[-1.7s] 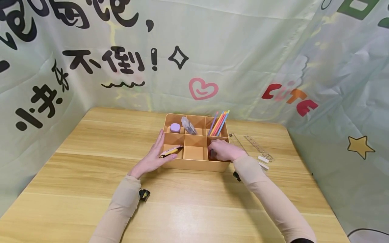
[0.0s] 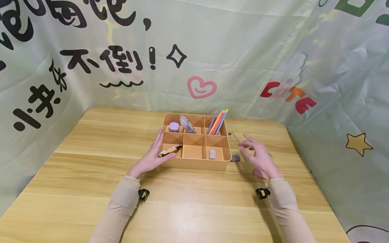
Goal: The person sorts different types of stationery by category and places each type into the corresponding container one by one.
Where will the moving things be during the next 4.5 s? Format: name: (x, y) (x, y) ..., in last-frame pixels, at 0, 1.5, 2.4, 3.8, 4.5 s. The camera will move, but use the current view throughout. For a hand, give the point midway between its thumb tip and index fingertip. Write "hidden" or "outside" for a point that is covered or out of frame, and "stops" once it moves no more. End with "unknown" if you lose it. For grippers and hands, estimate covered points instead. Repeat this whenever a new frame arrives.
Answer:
dark gray eraser: (235, 159) (236, 158) (236, 148) (215, 145) (213, 150)
right hand: (243, 148) (235, 160) (238, 149) (215, 147) (215, 152)

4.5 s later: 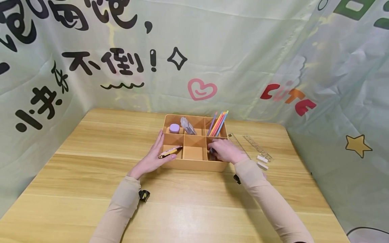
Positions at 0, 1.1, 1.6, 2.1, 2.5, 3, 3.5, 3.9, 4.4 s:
right hand: (215, 154) (227, 146) (254, 152) (266, 156) (267, 157) (265, 157) (262, 157) stops

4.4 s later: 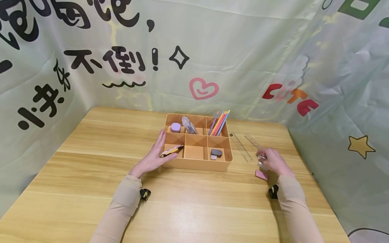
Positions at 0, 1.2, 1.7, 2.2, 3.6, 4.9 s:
white eraser: (263, 158) (251, 147) (236, 144) (220, 143) (214, 149) hidden
right hand: (262, 159) (252, 148) (237, 144) (221, 144) (219, 152) (262, 155)

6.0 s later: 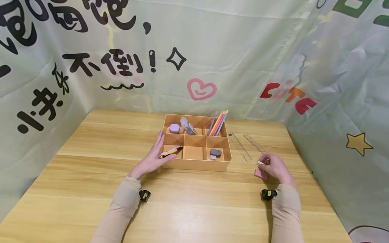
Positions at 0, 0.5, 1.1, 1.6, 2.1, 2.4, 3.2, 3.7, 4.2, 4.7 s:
white eraser with sleeve: (261, 164) (261, 163) (261, 157) (256, 146) (237, 142) (226, 145) (214, 151) stops
right hand: (263, 165) (263, 164) (263, 158) (259, 146) (241, 142) (229, 146) (215, 151) (216, 153) (240, 140) (262, 157)

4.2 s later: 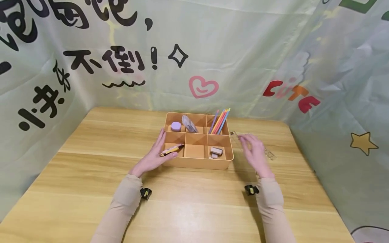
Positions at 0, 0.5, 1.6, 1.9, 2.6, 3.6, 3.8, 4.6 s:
pink eraser: (264, 174) (264, 174) (261, 172) (261, 172) (261, 171) (258, 162) (256, 159) (251, 147)
right hand: (242, 139) (265, 156) (262, 173) (262, 174) (264, 175) (258, 166) (258, 162) (253, 146)

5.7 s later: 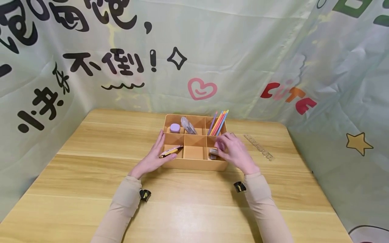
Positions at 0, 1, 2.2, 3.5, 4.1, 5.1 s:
pink eraser: (218, 145) (215, 149) (214, 154) (216, 158) stops
right hand: (220, 146) (216, 151) (215, 157) (246, 142) (245, 144) (243, 145)

